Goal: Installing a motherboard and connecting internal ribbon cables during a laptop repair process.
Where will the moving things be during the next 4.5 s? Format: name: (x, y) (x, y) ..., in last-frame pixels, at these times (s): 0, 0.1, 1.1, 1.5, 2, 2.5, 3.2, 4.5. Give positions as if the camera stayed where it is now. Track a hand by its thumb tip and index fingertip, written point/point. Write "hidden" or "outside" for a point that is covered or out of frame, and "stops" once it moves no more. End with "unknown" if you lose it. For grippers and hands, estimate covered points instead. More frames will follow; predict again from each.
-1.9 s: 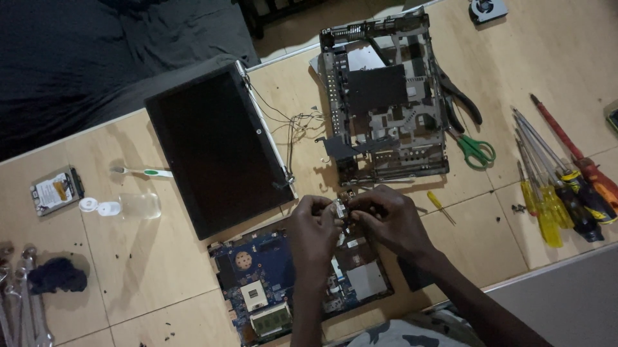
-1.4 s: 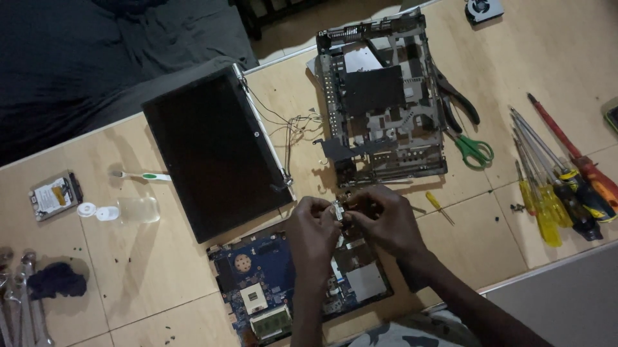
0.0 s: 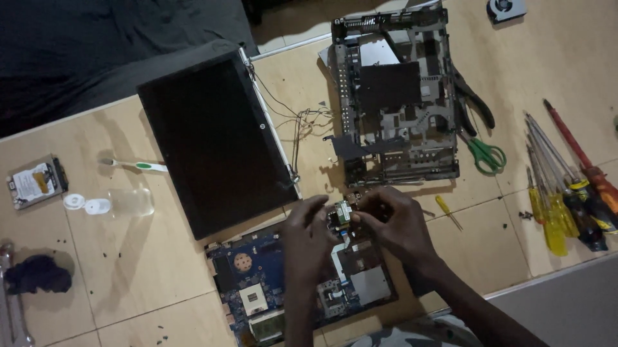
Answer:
small circuit board with metal connector: (343, 213) (341, 215) (329, 221) (327, 224) (328, 224) (327, 226) (326, 224) (322, 220)
left hand: (322, 217)/(328, 200) (314, 224)/(318, 204) (319, 226)/(320, 220) (319, 225)/(322, 218) (319, 229)/(321, 221) (316, 231)/(321, 221) (320, 229)/(322, 222) (226, 299)/(226, 285)
right hand: (354, 217)/(358, 205) (353, 218)/(360, 210) (369, 215)/(369, 207) (364, 228)/(363, 221) (359, 230)/(359, 224) (360, 229)/(358, 223) (359, 231)/(359, 224) (436, 274)/(435, 266)

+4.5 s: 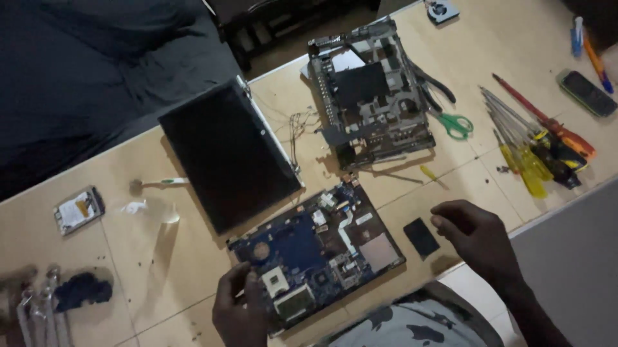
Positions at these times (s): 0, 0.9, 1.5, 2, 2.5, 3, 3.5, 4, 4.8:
left hand: (252, 275)/(250, 265) (254, 294)/(238, 284) (252, 295)/(239, 295) (252, 294)/(239, 293) (248, 294)/(243, 288) (249, 293)/(242, 288) (249, 292)/(240, 286) (252, 292)/(242, 286) (246, 291)/(234, 284)
right hand: (430, 220)/(429, 215) (326, 295)/(314, 265) (312, 284)/(288, 256) (293, 282)/(257, 236) (295, 278)/(260, 235) (303, 277)/(272, 236) (338, 286)/(300, 252) (339, 259)/(323, 237) (333, 217)/(325, 196)

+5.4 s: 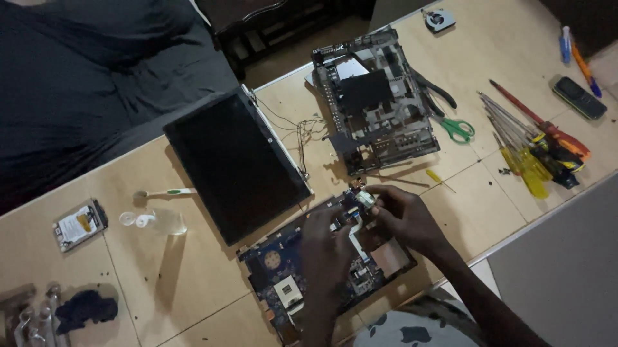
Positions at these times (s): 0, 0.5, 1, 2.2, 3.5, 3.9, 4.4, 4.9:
small circuit board with metal connector: (366, 199) (385, 202) (390, 205) (390, 198) hidden hidden (356, 223) (356, 220)
white ribbon cable: (354, 238) (356, 238) (357, 238) (359, 223) (360, 242) (360, 244) (356, 238) (356, 240)
left hand: (347, 227)/(343, 211) (351, 220)/(352, 209) (347, 233)/(358, 212) (360, 205)/(354, 203) (357, 219)/(347, 192) (350, 212)/(348, 195) (353, 222)/(343, 201) (353, 216)/(342, 202)
right hand: (372, 208)/(365, 190) (382, 215)/(383, 203) (383, 216)/(385, 210) (389, 213)/(384, 200) (371, 231)/(363, 217) (369, 227)/(362, 217) (362, 217)/(363, 213) (359, 214)/(362, 214)

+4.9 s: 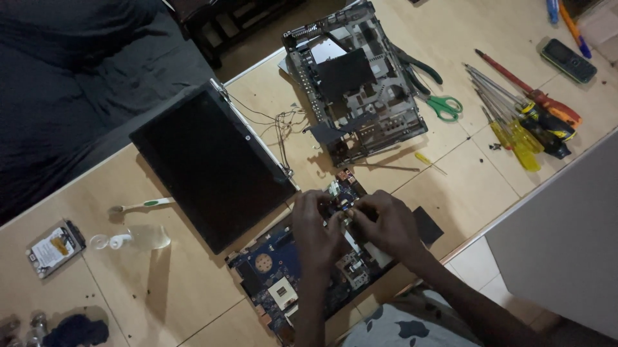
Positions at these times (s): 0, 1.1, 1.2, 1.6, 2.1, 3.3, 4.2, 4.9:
small circuit board with metal connector: (348, 215) (347, 208) (347, 207) (348, 208) (347, 207) (346, 201) stops
left hand: (343, 212)/(331, 199) (339, 210)/(328, 200) (337, 209)/(327, 200) (339, 211)/(327, 197) (339, 210)/(326, 200) (340, 210)/(320, 196) (304, 246)/(295, 228) (292, 344)/(286, 337)
right hand: (350, 210)/(354, 209) (351, 209)/(353, 218) (352, 210)/(354, 217) (352, 211)/(354, 218) (355, 211)/(358, 220) (357, 208)/(364, 181) (377, 208)/(377, 179) (394, 249)/(386, 244)

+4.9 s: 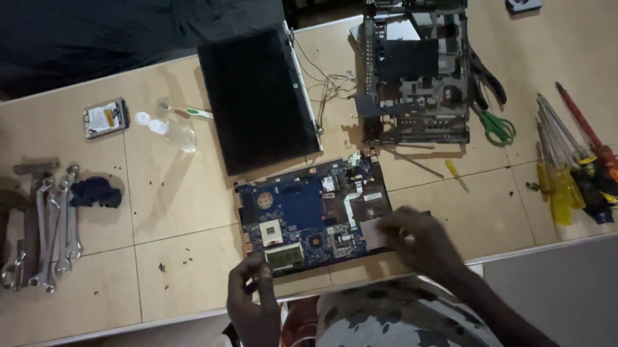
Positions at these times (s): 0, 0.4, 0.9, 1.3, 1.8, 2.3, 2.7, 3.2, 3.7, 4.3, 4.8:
left hand: (262, 270)/(259, 262) (261, 296)/(257, 287) (250, 267)/(242, 250) (241, 251)/(243, 247) (242, 260)/(243, 246) (250, 293)/(255, 282) (252, 310)/(259, 293) (249, 289)/(252, 279) (253, 296)/(256, 288) (258, 289)/(247, 287) (256, 285)/(246, 280)
right hand: (387, 232)/(382, 225) (369, 251)/(348, 235) (359, 252)/(343, 232) (328, 243)/(329, 235) (322, 241)/(326, 236) (293, 274)/(279, 244) (296, 282)/(283, 248) (296, 276)/(280, 247) (293, 275)/(280, 250) (296, 274)/(281, 250) (288, 277)/(271, 261)

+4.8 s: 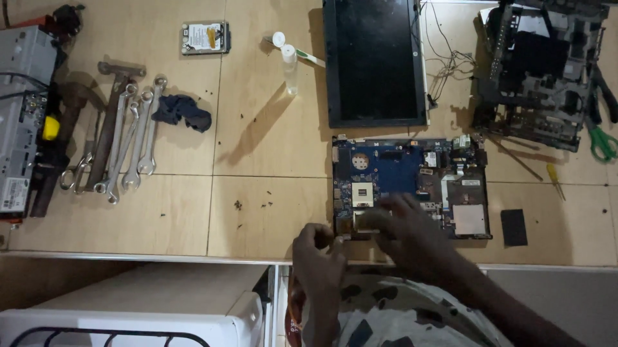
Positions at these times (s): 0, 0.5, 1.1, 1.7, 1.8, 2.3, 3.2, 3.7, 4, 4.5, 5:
metal tweezers: (519, 162) (519, 162) (519, 162) (513, 149) (506, 149) (485, 210) (361, 243) stops
left hand: (341, 241)/(332, 234) (340, 240)/(334, 237) (331, 236)/(338, 232) (343, 230)/(346, 229) (353, 227)/(352, 229) (331, 237)/(337, 232) (338, 235)/(337, 232) stops
right hand: (378, 240)/(364, 220) (364, 279)/(345, 242) (378, 285)/(349, 236) (534, 160)/(533, 150) (533, 160)/(533, 152) (491, 228)/(481, 214) (379, 255)/(369, 241) (385, 259)/(373, 242) (380, 260)/(371, 243) (377, 257)/(368, 243) (383, 265)/(372, 244)

